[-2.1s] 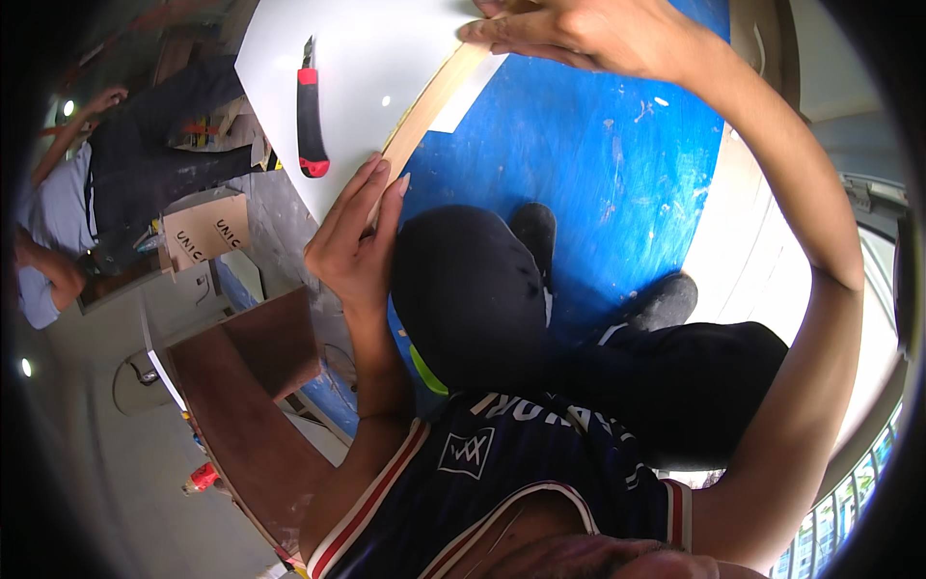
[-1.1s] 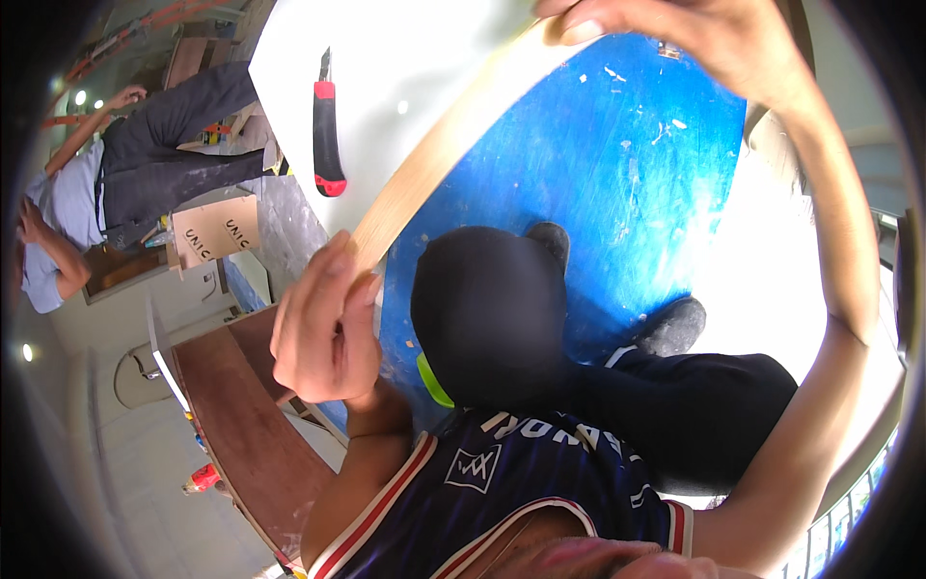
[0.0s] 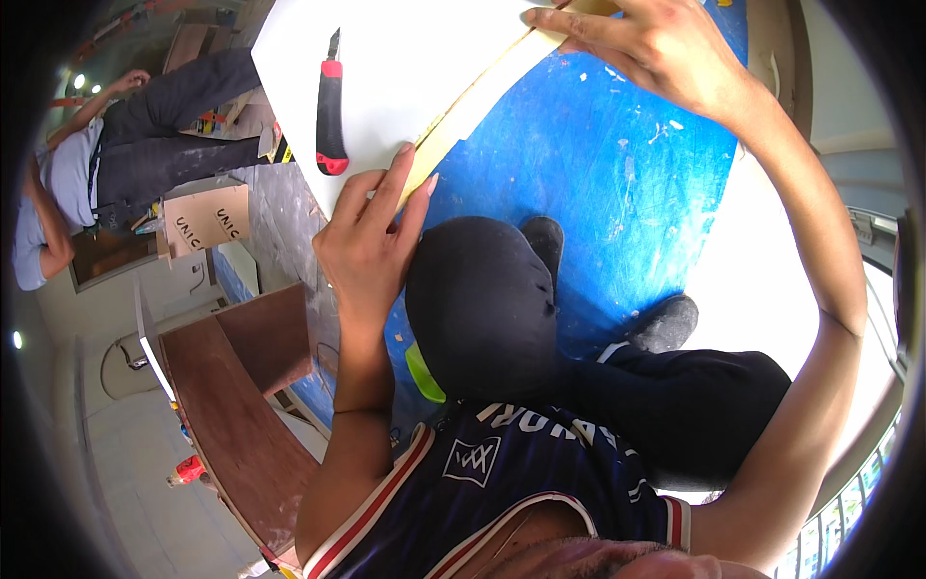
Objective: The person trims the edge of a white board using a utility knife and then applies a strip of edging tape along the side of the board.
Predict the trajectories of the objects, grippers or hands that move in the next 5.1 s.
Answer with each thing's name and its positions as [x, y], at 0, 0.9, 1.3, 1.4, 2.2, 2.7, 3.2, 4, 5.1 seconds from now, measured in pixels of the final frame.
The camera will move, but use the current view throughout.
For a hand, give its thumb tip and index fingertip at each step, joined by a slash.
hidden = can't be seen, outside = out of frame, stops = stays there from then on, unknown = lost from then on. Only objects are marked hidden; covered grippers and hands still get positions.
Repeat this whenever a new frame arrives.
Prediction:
light wood-colored edging strip: [475, 104] [469, 107] [464, 111] [460, 111] [438, 74] [412, 60] [421, 58] [419, 61] [417, 53]
left hand: [424, 183]/[408, 148] [418, 180]/[408, 148] [420, 179]/[409, 146] [419, 178]/[407, 145] [386, 160]/[378, 130] [367, 142]/[355, 111] [371, 140]/[360, 109] [373, 135]/[356, 105] [375, 131]/[357, 99]
right hand: [564, 46]/[547, 17] [539, 75]/[516, 46] [542, 69]/[508, 52] [550, 67]/[514, 47] [518, 39]/[480, 13] [484, 14]/outside [494, 24]/outside [491, 11]/outside [488, 4]/outside

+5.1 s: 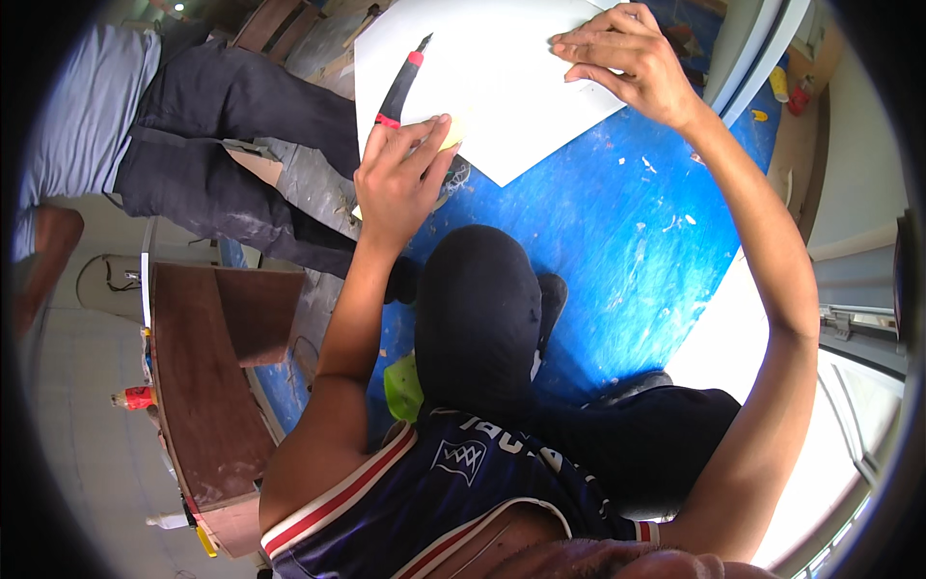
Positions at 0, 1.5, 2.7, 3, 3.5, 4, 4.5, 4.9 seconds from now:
light wood-colored edging strip: [509, 98] [519, 89] [537, 133] [543, 142] [544, 143] [545, 147] [531, 164] [500, 126]
left hand: [452, 149]/[451, 117] [449, 149]/[449, 122] [471, 176]/[477, 150] [479, 187]/[485, 160] [481, 192]/[484, 162] [480, 199]/[483, 174] [428, 215]/[431, 185] [373, 203]/[365, 178]
right hand: [574, 79]/[561, 55] [576, 82]/[567, 59] [602, 113]/[595, 83] [612, 123]/[599, 94] [616, 123]/[603, 97] [628, 118]/[612, 95] [646, 130]/[627, 110] [675, 77]/[666, 62]

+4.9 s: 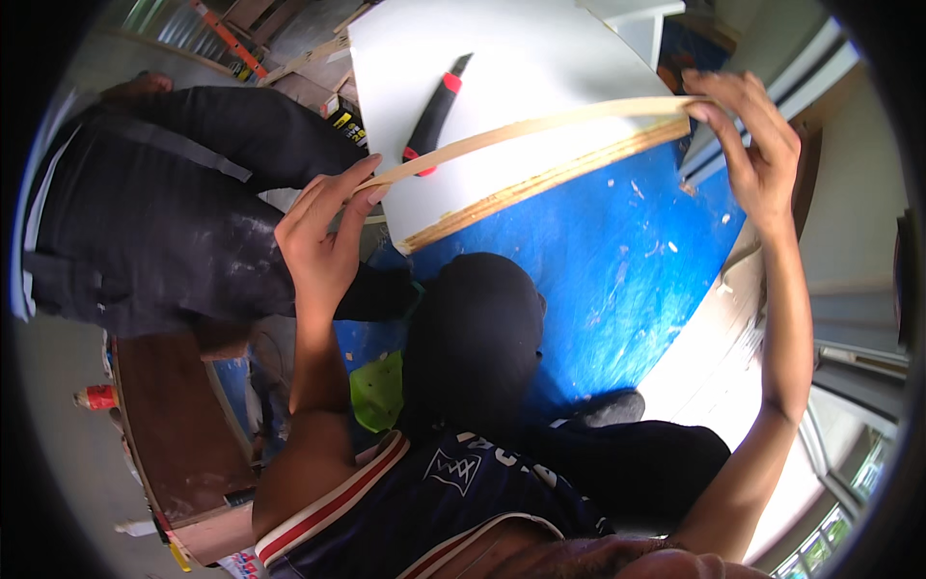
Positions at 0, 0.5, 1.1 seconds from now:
light wood-colored edging strip: [532, 124] [491, 143] [565, 144]
left hand: [376, 189]/[373, 160] [360, 192]/[355, 173] [328, 130]/[326, 94]
right hand: [701, 106]/[696, 92] [682, 123]/[682, 97] [725, 143]/[727, 123]

